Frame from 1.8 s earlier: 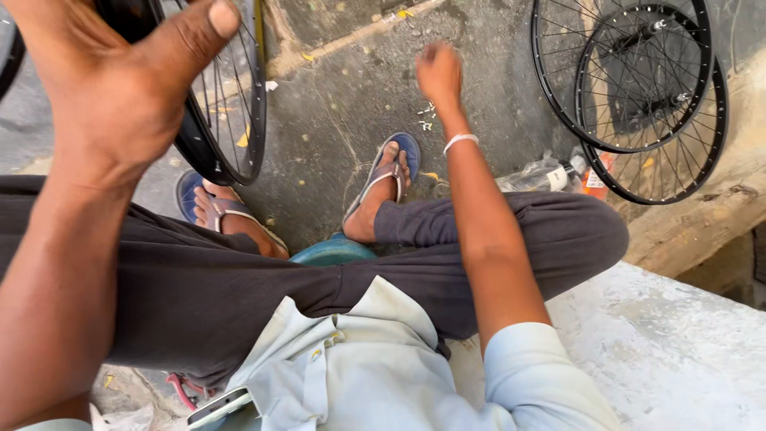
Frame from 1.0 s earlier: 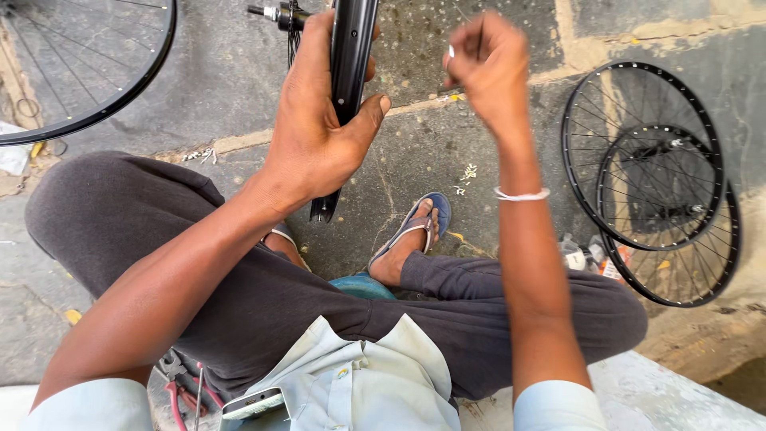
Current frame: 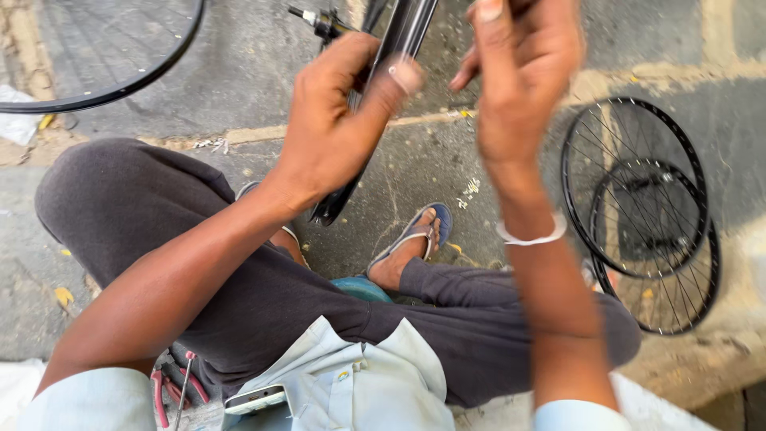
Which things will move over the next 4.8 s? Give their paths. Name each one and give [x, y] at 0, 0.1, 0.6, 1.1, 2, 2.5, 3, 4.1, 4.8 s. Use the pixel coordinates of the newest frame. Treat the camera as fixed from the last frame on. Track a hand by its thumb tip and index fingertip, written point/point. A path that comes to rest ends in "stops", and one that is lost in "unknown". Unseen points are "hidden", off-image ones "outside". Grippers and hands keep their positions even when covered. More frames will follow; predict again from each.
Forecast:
black spoked bicycle wheel: [365, 66] [364, 58] [418, 63] [432, 69] [402, 95] [420, 111] [431, 67] [417, 62] [456, 63]
left hand: [407, 84]/[394, 58] [385, 44]/[380, 13] [381, 30]/[375, 5] [383, 30]/[379, 5] [395, 120]/[387, 73] [422, 98]/[414, 51] [475, 109]/[454, 46] [465, 103]/[439, 62] [416, 32]/[409, 2]
right hand: [444, 21]/[445, 15] [387, 52]/[355, 52] [381, 47]/[356, 35] [397, 58]/[368, 33] [473, 84]/[470, 94] [471, 204]/[470, 198] [503, 84]/[500, 89] [491, 28]/[495, 8] [411, 39]/[383, 24]

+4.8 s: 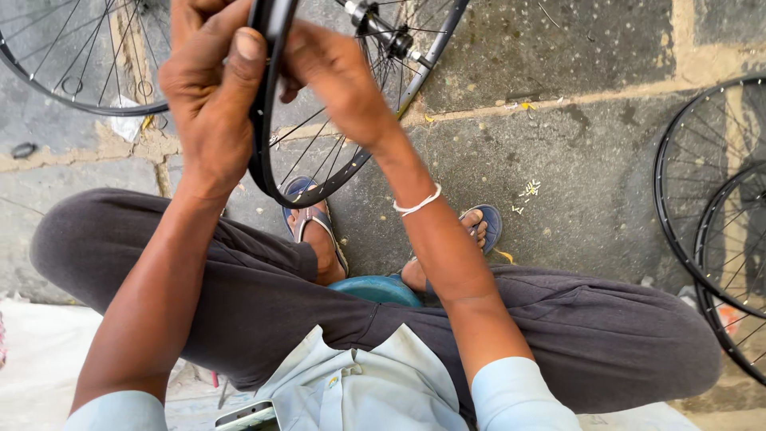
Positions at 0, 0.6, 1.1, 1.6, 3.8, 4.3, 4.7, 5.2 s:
black spoked bicycle wheel: [353, 66] [361, 69] [341, 87] [318, 51] [349, 74] [352, 70] [355, 70] [357, 78]
left hand: [255, 46]/[264, 9] [254, 47]/[272, 14] [280, 7]/outside [368, 58]/[368, 48] unknown
right hand: [294, 47]/[266, 35] [302, 42]/[273, 58] [323, 90]/[310, 38] [680, 108]/[692, 101] [388, 125]/[389, 123] [376, 57]/[381, 37] [389, 60]/[389, 70] [382, 22]/[371, 28]

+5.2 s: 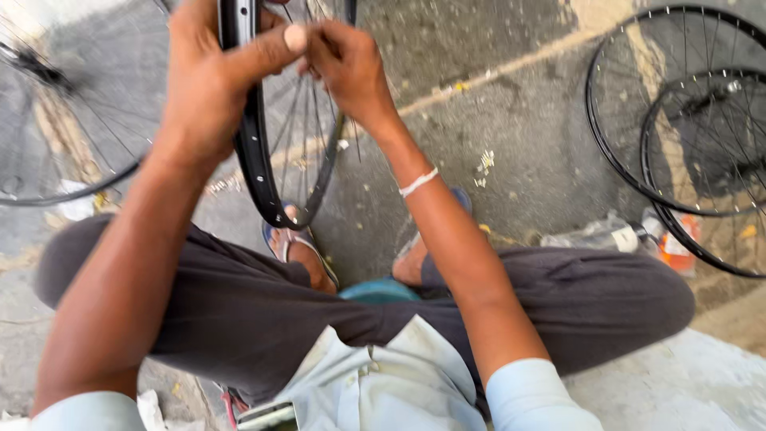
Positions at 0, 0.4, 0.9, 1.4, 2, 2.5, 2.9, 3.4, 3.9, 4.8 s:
black spoked bicycle wheel: [287, 84] [291, 127] [272, 86] [265, 79] [251, 87] [225, 69] [270, 59] [286, 58] [270, 83] [270, 68]
left hand: [298, 42]/[273, 15] [253, 85]/[241, 84] [293, 61]/[273, 45] [315, 60]/[269, 40] [298, 61]/[255, 1] outside outside/[199, 9] outside/[211, 10] [189, 21]/[183, 34] [297, 33]/[265, 37]
right hand: [302, 32]/[294, 40] [489, 106]/[492, 108] [470, 169]/[476, 167] [350, 4]/outside [247, 34]/[252, 17] [237, 30]/[215, 21] [223, 16]/[202, 25] outside/[206, 34] [316, 4]/[306, 17] [462, 141]/[467, 141]

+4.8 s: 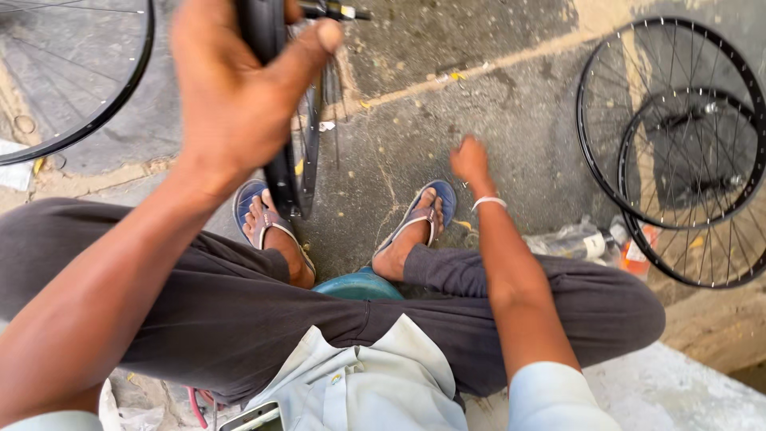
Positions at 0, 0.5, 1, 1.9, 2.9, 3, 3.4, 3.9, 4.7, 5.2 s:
black spoked bicycle wheel: [287, 66] [292, 74] [266, 67] [294, 53] outside outside outside [298, 0] [327, 106] [333, 101]
left hand: [322, 31]/[286, 30] [354, 54]/[304, 23] outside outside [310, 7]/outside [330, 18]/outside [342, 6]/outside [336, 9]/outside [322, 52]/[306, 54] [359, 48]/[315, 73]
right hand: [454, 144]/[459, 145] [315, 31]/[338, 17] unknown

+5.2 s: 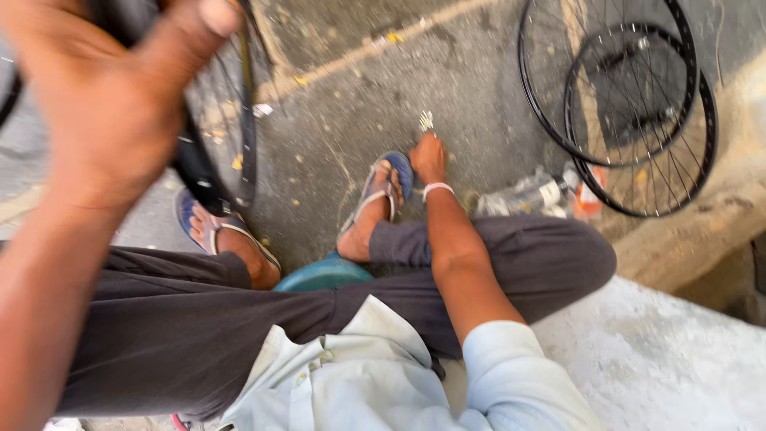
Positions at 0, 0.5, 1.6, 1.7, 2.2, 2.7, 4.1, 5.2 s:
black spoked bicycle wheel: [209, 84] [155, 21] [131, 25] [131, 15] [110, 4] [124, 5] [210, 116] [146, 60]
left hand: [222, 15]/[178, 53] [252, 12]/[191, 20] [196, 0]/outside outside outside outside [221, 43]/[189, 34] [251, 37]/outside
right hand: [416, 152]/[422, 150] outside outside outside outside outside [444, 107]/[446, 107] outside

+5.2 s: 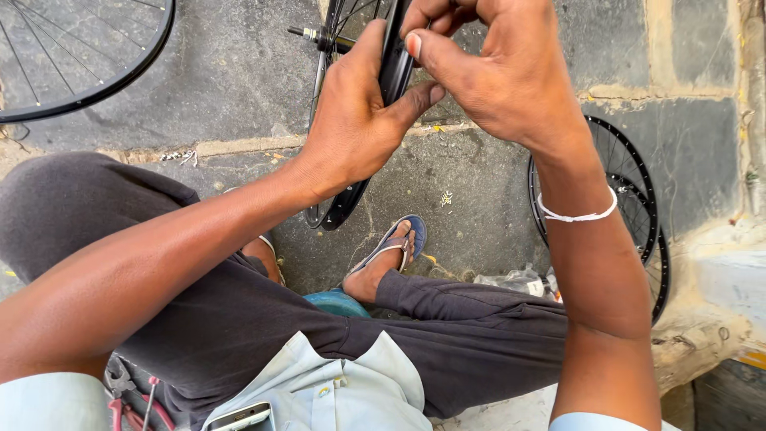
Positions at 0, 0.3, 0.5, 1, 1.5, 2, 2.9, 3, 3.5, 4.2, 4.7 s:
black spoked bicycle wheel: [365, 78] [348, 74] [350, 73] [351, 70] [367, 73] [386, 76] [363, 56] [407, 58] [359, 48] [344, 42] [338, 43]
left hand: [440, 87]/[410, 42] [439, 89]/[404, 57] [439, 91]/[406, 60] [426, 75]/[399, 46] [382, 20]/outside outside/[341, 12] [413, 49]/[387, 23] [424, 41]/[398, 8] [430, 61]/[399, 19] [424, 35]/[389, 4] [416, 34]/outside
right hand: [414, 37]/[413, 30] [406, 43]/[411, 32] [410, 45]/[411, 34] [405, 41]/[422, 11] [377, 32]/[345, 34] [356, 21]/[326, 20] [364, 92]/[358, 91] [381, 74]/[375, 56] [363, 47]/[360, 67] [355, 47]/[357, 57] [351, 48]/[349, 60]

